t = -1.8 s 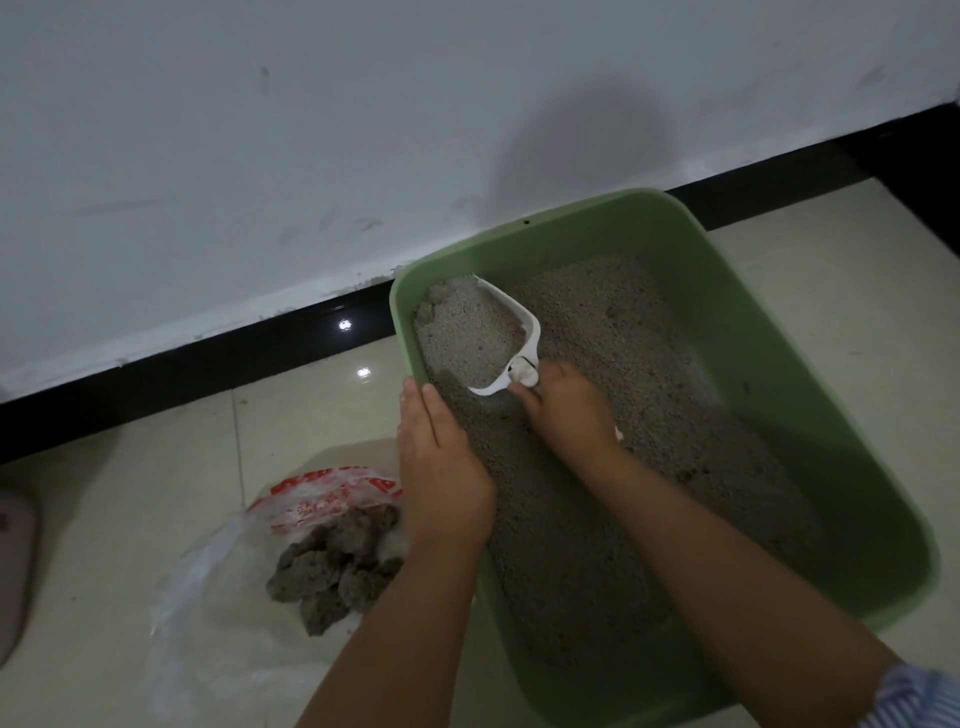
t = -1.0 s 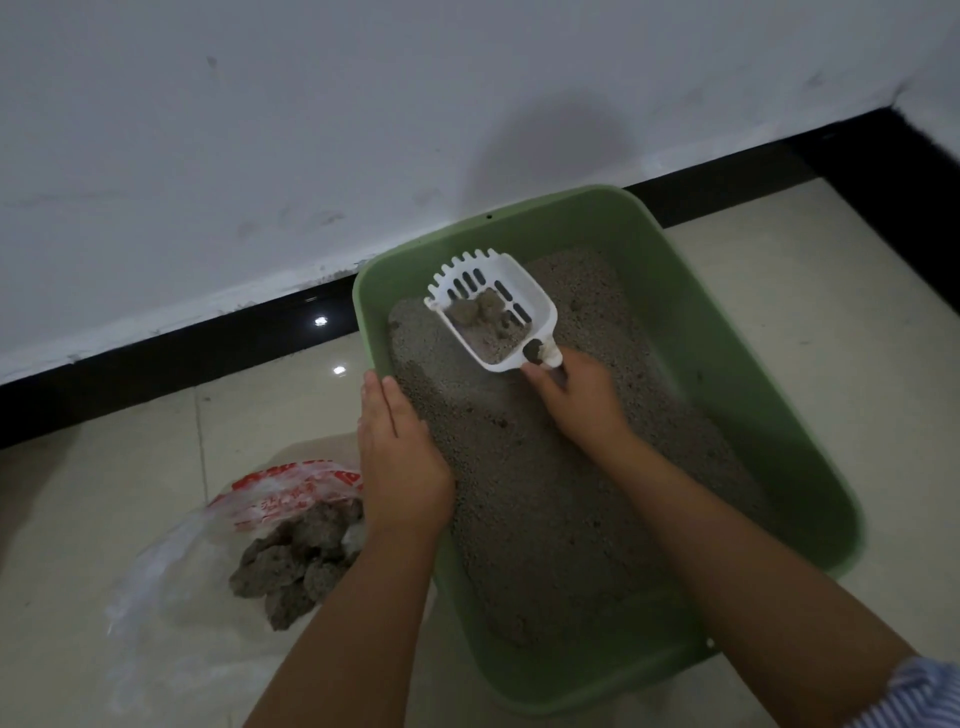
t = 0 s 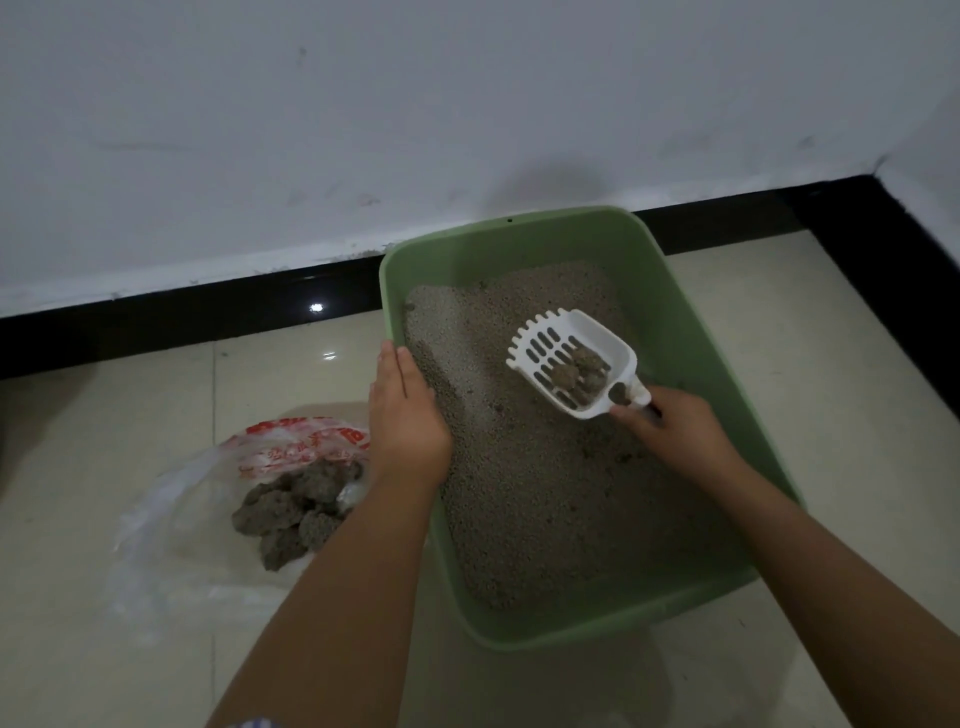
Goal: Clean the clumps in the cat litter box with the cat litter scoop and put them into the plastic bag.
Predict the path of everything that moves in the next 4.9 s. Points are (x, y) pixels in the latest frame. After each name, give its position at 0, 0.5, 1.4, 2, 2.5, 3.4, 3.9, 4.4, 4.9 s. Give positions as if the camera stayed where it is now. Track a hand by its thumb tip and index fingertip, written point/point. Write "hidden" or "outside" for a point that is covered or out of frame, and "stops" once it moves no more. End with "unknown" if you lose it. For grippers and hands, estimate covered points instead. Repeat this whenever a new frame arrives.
white slotted litter scoop: (579, 365) (522, 368) (468, 319) (563, 363) (573, 417) (316, 487) (432, 387) (705, 514) (609, 478)
clear plastic bag with red print: (266, 521) (266, 521) (266, 521) (266, 521) (266, 521) (312, 510) (318, 508) (272, 512) (272, 512)
small gray litter clumps: (578, 374) (516, 373) (542, 371) (560, 370) (570, 419) hidden hidden hidden hidden
left hand: (419, 386)/(388, 338) (423, 385)/(387, 343) (419, 386)/(385, 344) (414, 385)/(384, 348) (366, 448)/(335, 391) (144, 526)/(151, 499) (184, 493)/(137, 442) (453, 419)/(420, 363) (448, 422)/(421, 364)
right hand: (609, 408)/(631, 431) (543, 391)/(576, 406) (484, 357)/(502, 383) (586, 415)/(597, 422) (601, 471)/(612, 488) (436, 603)/(411, 563) (502, 465)/(494, 487) (737, 520)/(749, 496) (630, 494)/(631, 485)

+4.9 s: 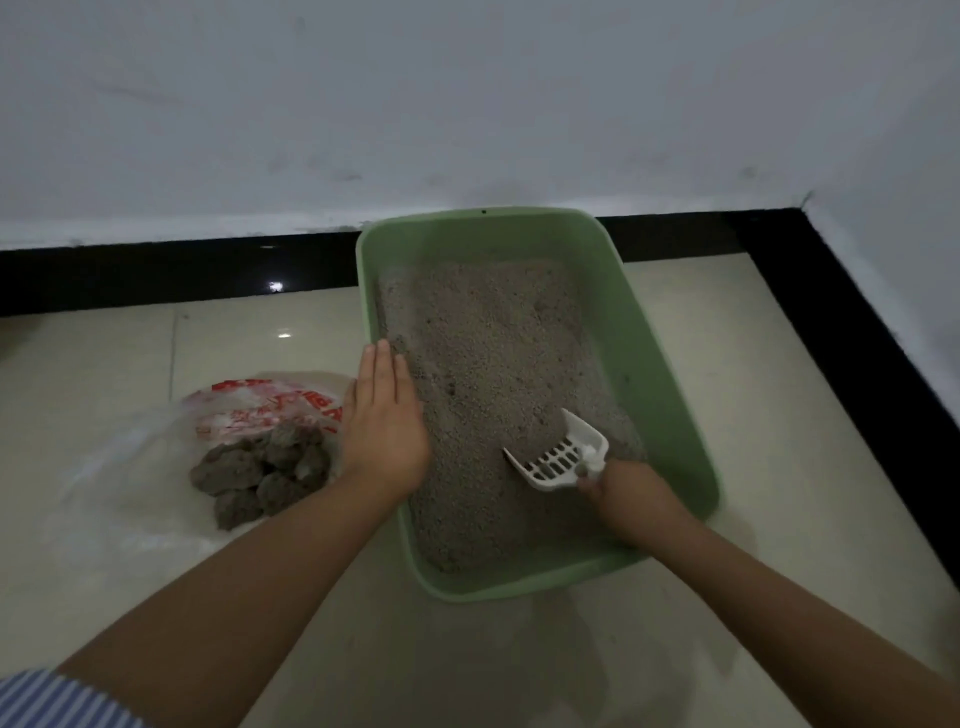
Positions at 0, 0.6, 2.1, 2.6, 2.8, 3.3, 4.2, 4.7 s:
white slotted litter scoop: (558, 456) (496, 356) (587, 369) (586, 377) (565, 351) (554, 320) (555, 367) (561, 469)
left hand: (413, 393)/(391, 337) (412, 385)/(389, 333) (415, 403)/(387, 388) (416, 400)/(386, 380) (414, 400)/(385, 383) (411, 381)/(376, 389) (411, 386)/(384, 338) (405, 386)/(370, 341)
right hand: (576, 469)/(578, 465) (497, 367)/(501, 373) (611, 410)/(621, 426) (599, 392)/(604, 406) (576, 357)/(582, 366) (554, 331)/(559, 344) (586, 410)/(596, 422) (612, 475)/(614, 465)

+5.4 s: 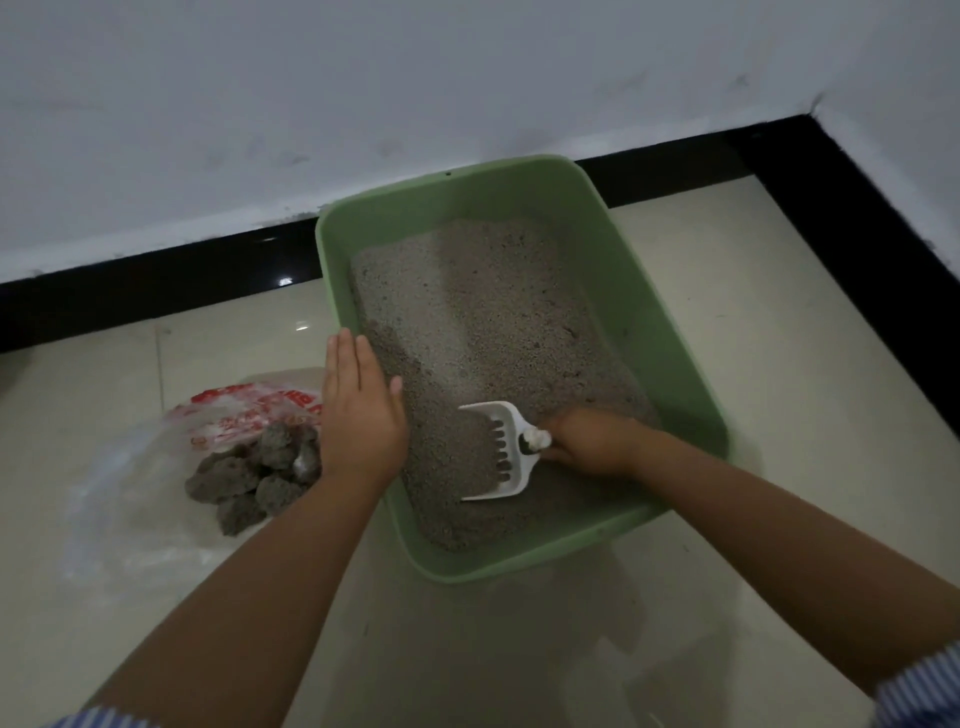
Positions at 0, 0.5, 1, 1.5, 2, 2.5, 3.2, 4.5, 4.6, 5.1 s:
white slotted litter scoop: (498, 449) (475, 400) (559, 310) (604, 388) (551, 409) (466, 369) (485, 332) (590, 395) (583, 414) (543, 444)
left hand: (388, 370)/(349, 327) (383, 371)/(346, 327) (385, 374)/(348, 330) (385, 373)/(349, 333) (388, 370)/(350, 328) (383, 369)/(348, 323) (381, 369)/(346, 324) (411, 384)/(400, 331) stops
right hand: (531, 449)/(542, 449) (526, 415)/(532, 418) (612, 352)/(617, 357) (660, 398)/(705, 409) (574, 396)/(599, 424) (467, 360)/(486, 376) (524, 360)/(537, 382) (615, 457)/(624, 452) (599, 476)/(605, 474) (531, 484)/(567, 460)

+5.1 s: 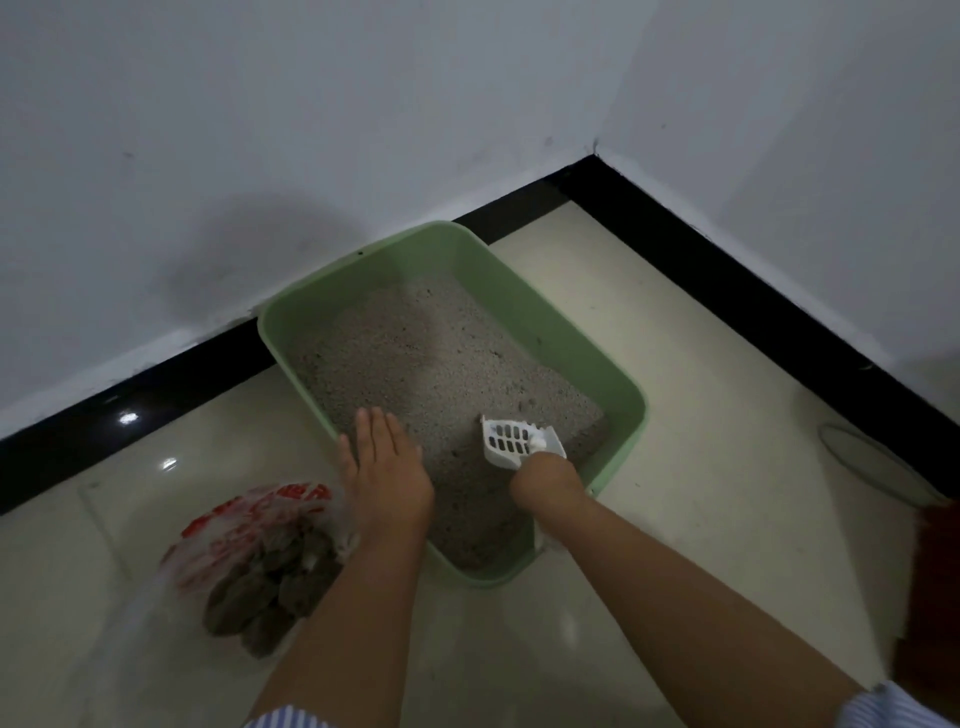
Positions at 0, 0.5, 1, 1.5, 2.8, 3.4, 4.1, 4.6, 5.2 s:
white slotted litter scoop: (521, 444) (510, 394) (479, 343) (481, 332) (484, 350) (482, 409) (209, 672) (272, 559) (480, 493)
clear plastic bag with red print: (247, 588) (247, 588) (247, 588) (247, 588) (247, 588) (247, 588) (273, 584) (286, 563) (303, 556)
left hand: (410, 434)/(379, 396) (407, 429)/(375, 393) (411, 422)/(382, 384) (409, 450)/(386, 455) (405, 427)/(375, 393) (361, 523)/(317, 469) (150, 692)/(69, 691) (213, 610)/(144, 586) (282, 639)/(235, 568)
right hand: (526, 477)/(540, 450) (534, 430)/(533, 431) (476, 355)/(489, 377) (497, 377)/(494, 381) (523, 388)/(530, 385) (523, 428)/(531, 418) (380, 556)/(391, 566) (421, 493)/(420, 495) (514, 477)/(530, 469)

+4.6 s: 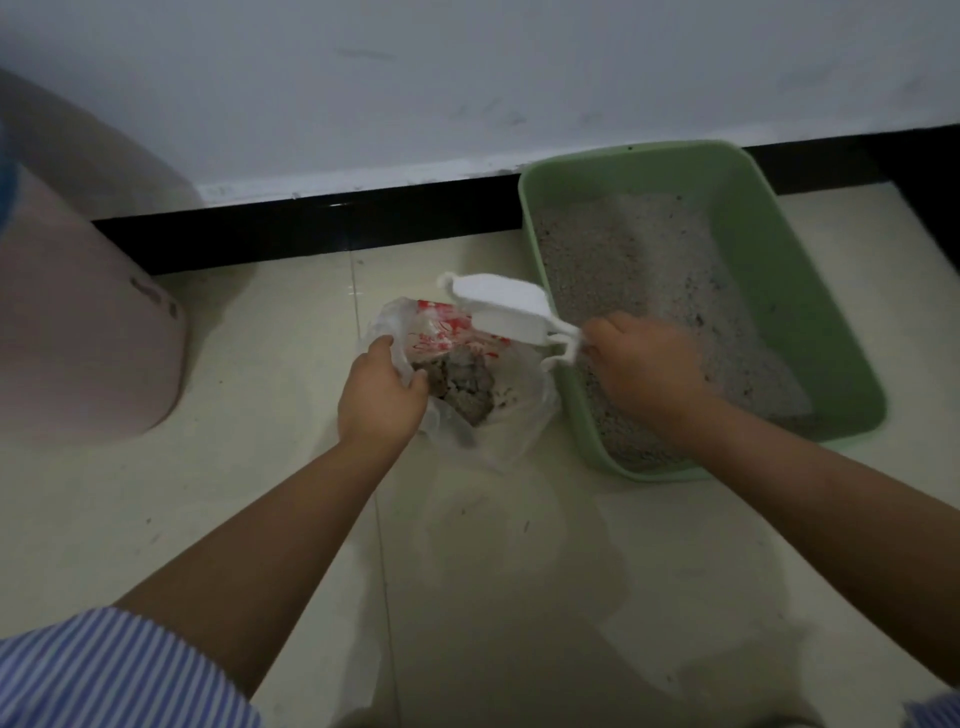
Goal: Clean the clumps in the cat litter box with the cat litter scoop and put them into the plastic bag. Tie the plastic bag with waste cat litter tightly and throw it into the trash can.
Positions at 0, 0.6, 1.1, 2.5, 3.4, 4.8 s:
white slotted litter scoop: (507, 309) (672, 383) (644, 377) stops
clear plastic bag with red print: (462, 378) (475, 380) (461, 379) (424, 301) (425, 339) (429, 374)
left hand: (419, 365)/(384, 327) (451, 414)/(439, 349) (397, 379)/(397, 319) (176, 130)/(200, 161) (286, 216)/(308, 227) (345, 311)/(359, 323)
right hand: (603, 367)/(603, 364) (691, 406)/(708, 413) (599, 361)/(640, 379) (560, 205)/(546, 143) (525, 176)/(514, 212) (437, 284)/(427, 305)

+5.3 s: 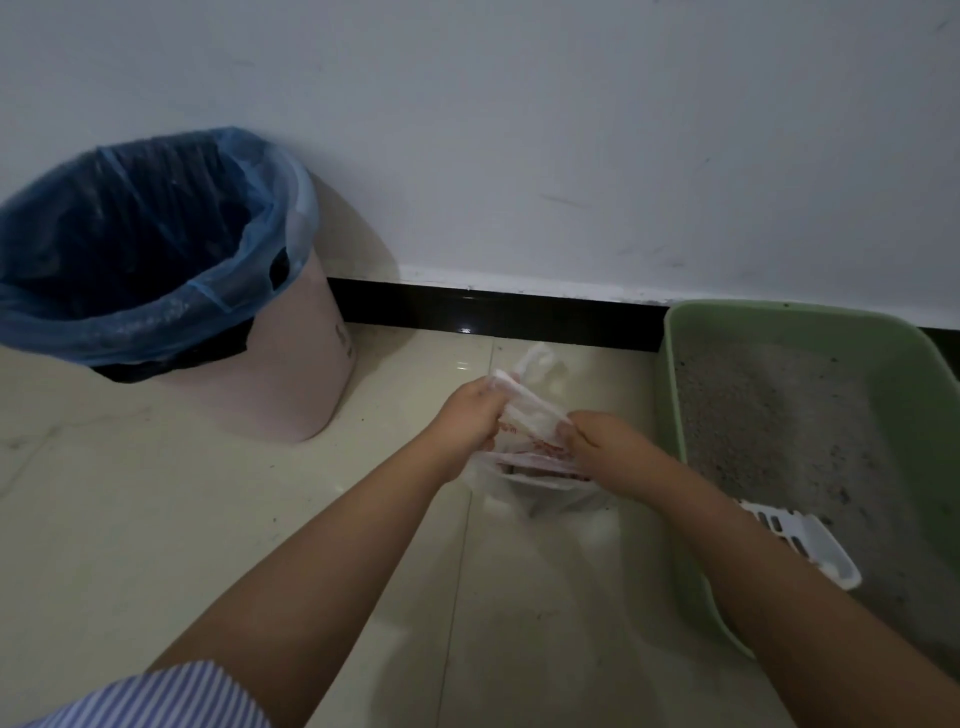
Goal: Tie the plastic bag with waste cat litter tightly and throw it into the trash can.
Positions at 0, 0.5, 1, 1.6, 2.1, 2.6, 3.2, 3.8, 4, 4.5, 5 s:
clear plastic bag with red print: (535, 462) (541, 462) (535, 467) (550, 472) (565, 475) (567, 478) (563, 492) (558, 500) (564, 493) (539, 529) (544, 526)
left hand: (517, 385)/(528, 402) (492, 390)/(516, 403) (510, 368)/(536, 413) (526, 403)/(536, 402) (553, 420)/(573, 419) (479, 368)/(472, 416) (503, 474)/(461, 501) (512, 445)/(515, 459) (520, 413)/(534, 448) (560, 463)/(542, 473) (562, 447)/(550, 490)
right hand: (552, 417)/(563, 447) (572, 420)/(557, 439) (542, 457)/(535, 466) (568, 464)/(548, 422) (594, 406)/(600, 421) (669, 408)/(696, 423) (619, 449)/(639, 456) (607, 515)/(616, 524) (612, 498)/(616, 510) (620, 506)/(638, 525) (645, 437)/(640, 402)

